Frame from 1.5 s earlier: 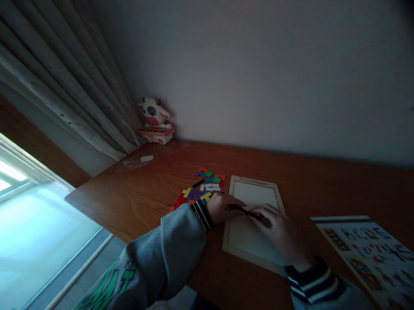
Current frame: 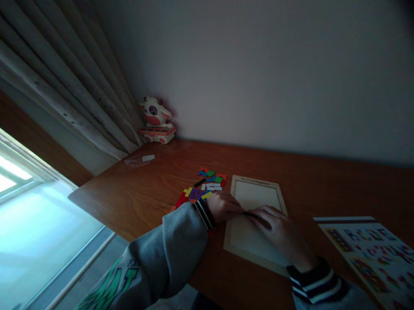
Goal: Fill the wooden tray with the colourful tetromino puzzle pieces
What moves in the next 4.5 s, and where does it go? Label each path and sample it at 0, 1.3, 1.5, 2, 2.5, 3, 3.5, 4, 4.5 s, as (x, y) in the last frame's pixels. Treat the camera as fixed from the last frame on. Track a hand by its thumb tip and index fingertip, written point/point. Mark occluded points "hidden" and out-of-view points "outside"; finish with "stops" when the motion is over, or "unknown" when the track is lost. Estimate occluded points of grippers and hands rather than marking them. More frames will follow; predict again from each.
black bar puzzle piece: hidden (220, 195) (220, 195) (225, 195) (221, 192) (222, 192) (231, 199) (235, 207) hidden
left hand: (242, 212)/(243, 213) (209, 184)/(213, 180) (220, 189)/(223, 188) (223, 196)/(224, 196) (219, 194)/(225, 188) (222, 196)/(226, 192) (237, 201)/(238, 199) (239, 210)/(239, 203) (240, 208)/(235, 195)

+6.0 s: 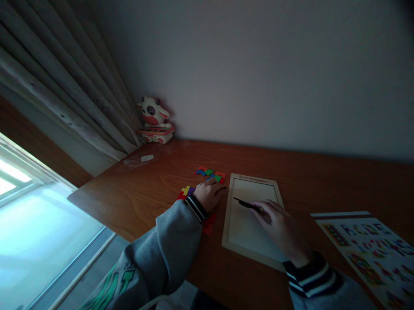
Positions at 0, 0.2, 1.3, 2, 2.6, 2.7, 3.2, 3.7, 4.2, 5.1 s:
black bar puzzle piece: (221, 189) (230, 191) hidden hidden hidden hidden hidden hidden hidden hidden
left hand: (223, 190)/(225, 188) (231, 192)/(233, 191) (246, 213)/(250, 205) (249, 212)/(249, 206) (251, 215)/(252, 211) (252, 215)/(253, 212) (253, 218)/(254, 214) (253, 219)/(253, 218) (253, 219)/(254, 219) (255, 218)/(257, 221)
right hand: (252, 210)/(250, 206) (252, 211)/(249, 208) (253, 212)/(251, 200) (246, 218)/(248, 195) (245, 221)/(248, 194) (246, 221)/(247, 195) stops

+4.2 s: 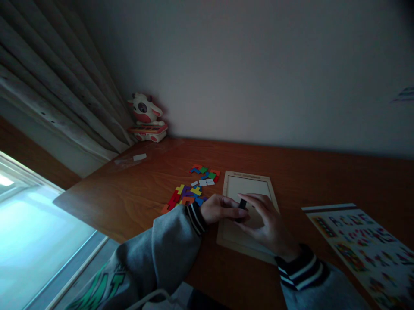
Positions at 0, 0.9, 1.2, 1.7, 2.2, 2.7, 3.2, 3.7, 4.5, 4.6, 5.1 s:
stack of black puzzle pieces: (242, 208) (242, 208) (242, 208) (243, 208) (238, 198) (224, 181) (225, 182) (232, 187) (240, 193) stops
left hand: (246, 216)/(248, 216) (248, 215)/(250, 218) (247, 218)/(247, 218) (248, 218)/(248, 219) (242, 201)/(244, 205) (228, 182)/(229, 184) (230, 184)/(232, 184) (238, 195)/(238, 191) (243, 203)/(243, 198) (245, 202)/(244, 198) (244, 198)/(245, 199)
right hand: (239, 219)/(240, 195) (239, 219)/(239, 195) (239, 219)/(239, 197) (240, 220)/(239, 196) (237, 217)/(243, 189) (247, 214)/(245, 202) (244, 229)/(244, 205) (252, 226)/(254, 210) (256, 227)/(259, 212) (256, 228)/(259, 212) (258, 229)/(259, 216)

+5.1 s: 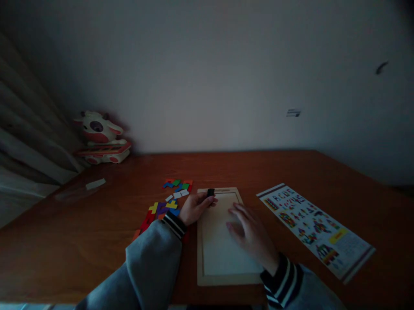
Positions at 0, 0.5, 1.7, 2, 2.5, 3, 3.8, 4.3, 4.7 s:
stack of black puzzle pieces: (211, 194) (213, 198) (211, 199) (211, 198) (208, 198) (190, 186) (195, 187) (203, 196) (193, 186)
black bar puzzle piece: hidden hidden hidden hidden hidden (211, 196) (202, 211) stops
left hand: (215, 198)/(217, 200) (218, 202)/(218, 202) (214, 203)/(216, 208) (214, 203)/(217, 202) (213, 201)/(215, 204) (195, 186)/(197, 189) (200, 189)/(201, 192) (207, 199)/(208, 203) (199, 187)/(200, 193)
right hand: (231, 223)/(230, 212) (230, 219)/(229, 206) (212, 211)/(209, 192) (212, 209)/(209, 189) (214, 198)/(212, 195) (213, 192)/(214, 195) (206, 206)/(203, 199) (209, 196)/(207, 195) (212, 193)/(211, 193)

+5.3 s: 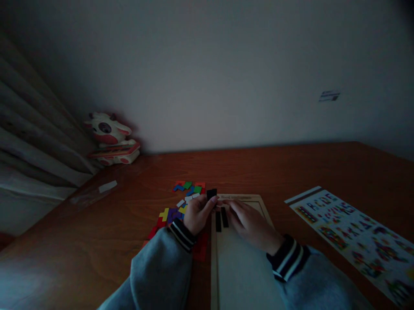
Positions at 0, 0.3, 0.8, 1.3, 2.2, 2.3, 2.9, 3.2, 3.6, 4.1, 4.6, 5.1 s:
stack of black puzzle pieces: (212, 195) (213, 197) (221, 206) (223, 205) (222, 204) (222, 204) (222, 205) (223, 205) (223, 204) (214, 195) (208, 191) (210, 192)
printed puzzle pattern sheet: (354, 235) (354, 235) (354, 235) (354, 235) (354, 235) (380, 247) (335, 217) (339, 221) stops
left hand: (218, 198)/(219, 202) (218, 200)/(220, 203) (227, 211)/(226, 215) (226, 210)/(227, 213) (225, 208)/(226, 212) (225, 208)/(226, 212) (226, 209)/(227, 213) (226, 209)/(227, 213) (226, 210)/(228, 211) (220, 199)/(219, 202) (215, 194)/(214, 196) (217, 195)/(215, 198)
right hand: (230, 212)/(220, 204) (229, 214)/(220, 206) (229, 206)/(226, 206) (231, 203)/(228, 202) (249, 198)/(263, 192) (252, 197)/(267, 192) (258, 188)/(265, 187) (249, 190)/(249, 187) (231, 208)/(227, 200) (229, 235)/(227, 205) (217, 230)/(217, 200) (212, 223)/(213, 207)

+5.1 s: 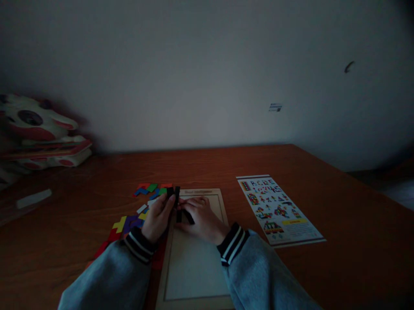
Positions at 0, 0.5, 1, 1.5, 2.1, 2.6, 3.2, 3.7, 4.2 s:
stack of black puzzle pieces: (173, 194) (178, 196) (184, 200) (180, 199) (184, 199) (187, 200) (189, 199) stops
black bar puzzle piece: (179, 215) (190, 199) hidden hidden hidden hidden hidden hidden hidden
left hand: (179, 197)/(179, 199) (182, 200)/(181, 202) (183, 205)/(183, 210) (183, 203)/(185, 209) (183, 207)/(185, 214) (185, 208)/(184, 218) (186, 208)/(188, 214) (185, 209)/(192, 199) (188, 210)/(191, 203)
right hand: (175, 227)/(177, 209) (183, 212)/(189, 190) (185, 210)/(189, 189) (192, 196)/(188, 191) (191, 198)/(187, 191) (188, 202)/(184, 204) (189, 200)/(187, 201) (190, 199)/(187, 200) (192, 197)/(189, 198)

